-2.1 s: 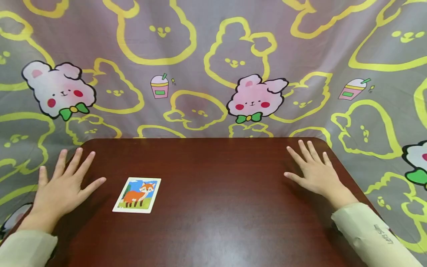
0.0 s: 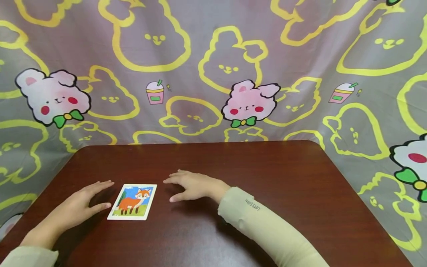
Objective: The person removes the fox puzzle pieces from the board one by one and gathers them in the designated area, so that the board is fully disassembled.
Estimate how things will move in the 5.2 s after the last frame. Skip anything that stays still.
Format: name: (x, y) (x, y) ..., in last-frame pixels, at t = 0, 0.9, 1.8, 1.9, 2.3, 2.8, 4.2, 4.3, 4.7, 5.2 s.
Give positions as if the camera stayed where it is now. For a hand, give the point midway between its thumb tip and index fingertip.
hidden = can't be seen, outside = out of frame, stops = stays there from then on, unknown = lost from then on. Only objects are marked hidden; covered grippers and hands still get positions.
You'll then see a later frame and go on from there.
fox puzzle board: (133, 202) (132, 202) (138, 201) (139, 201) (147, 200) (154, 198) (187, 190) (190, 190) (199, 190) (214, 188)
cloud and treetop puzzle piece: (128, 191) (128, 192) (132, 191) (133, 190) (138, 190) (146, 189) (178, 182) (180, 182) (189, 182) (204, 180)
blue sky puzzle piece: (137, 191) (138, 192) (141, 191) (143, 190) (148, 189) (155, 188) (187, 181) (188, 180) (198, 181) (212, 179)
fox head puzzle piece: (147, 191) (147, 193) (151, 190) (153, 189) (158, 188) (164, 187) (196, 179) (198, 180) (207, 180) (221, 178)
left hand: (113, 196) (121, 203) (126, 202) (127, 202) (134, 201) (142, 201) (174, 194) (176, 193) (185, 192) (200, 191)
right hand: (166, 192) (150, 202) (155, 201) (157, 201) (163, 198) (171, 197) (202, 190) (204, 190) (212, 190) (227, 189)

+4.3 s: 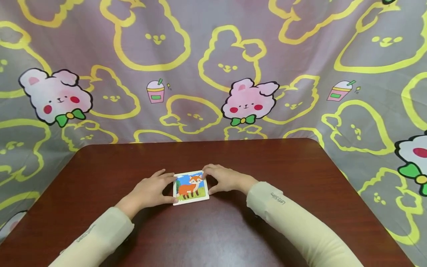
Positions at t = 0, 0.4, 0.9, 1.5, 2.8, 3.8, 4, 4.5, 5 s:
fox puzzle board: (190, 188) (199, 187) (214, 185) (225, 187) stops
cloud and treetop puzzle piece: (180, 179) (189, 179) (204, 178) (215, 180) stops
blue sky puzzle piece: (189, 178) (198, 178) (213, 177) (223, 178) (222, 179) hidden hidden hidden hidden
fox head puzzle piece: (198, 177) (207, 177) (221, 176) (232, 177) hidden hidden hidden hidden hidden
left hand: (177, 190) (185, 190) (201, 188) (211, 190) (211, 186) stops
right hand: (204, 187) (213, 187) (227, 186) (237, 189) (214, 182) stops

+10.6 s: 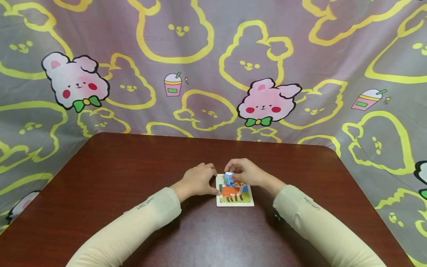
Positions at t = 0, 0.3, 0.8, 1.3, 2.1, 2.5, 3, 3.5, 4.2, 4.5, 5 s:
cloud and treetop puzzle piece: (229, 177) (234, 176) (246, 175) (259, 175) (263, 176) stops
right hand: (227, 176) (233, 174) (244, 173) (257, 173) (261, 174) (261, 173) (258, 171) (236, 178) (230, 184) stops

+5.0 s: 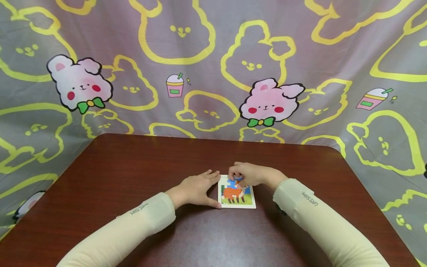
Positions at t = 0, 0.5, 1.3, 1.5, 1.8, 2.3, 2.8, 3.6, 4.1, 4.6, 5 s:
blue sky puzzle piece: (234, 183) (234, 183) (233, 181) (233, 181) (233, 180) (236, 177) (247, 176) (272, 175) (279, 176) stops
right hand: (234, 185) (232, 185) (231, 186) (231, 185) (230, 182) (234, 179) (244, 178) (270, 176) (276, 177) (277, 176) (278, 174)

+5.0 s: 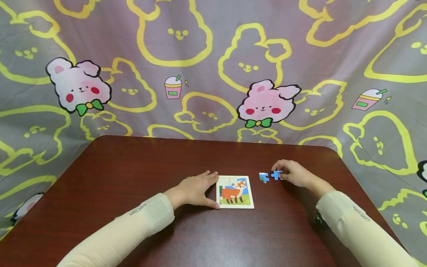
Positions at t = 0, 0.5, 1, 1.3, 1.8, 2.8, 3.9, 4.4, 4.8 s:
fox head puzzle piece: (242, 182) (242, 182) (242, 182) (242, 182) (242, 182) (242, 181) (242, 181) (244, 180) (252, 178)
right hand: (276, 174) (276, 176) (268, 175) (256, 176) (240, 185) (240, 186) (238, 186) (242, 184) (248, 182)

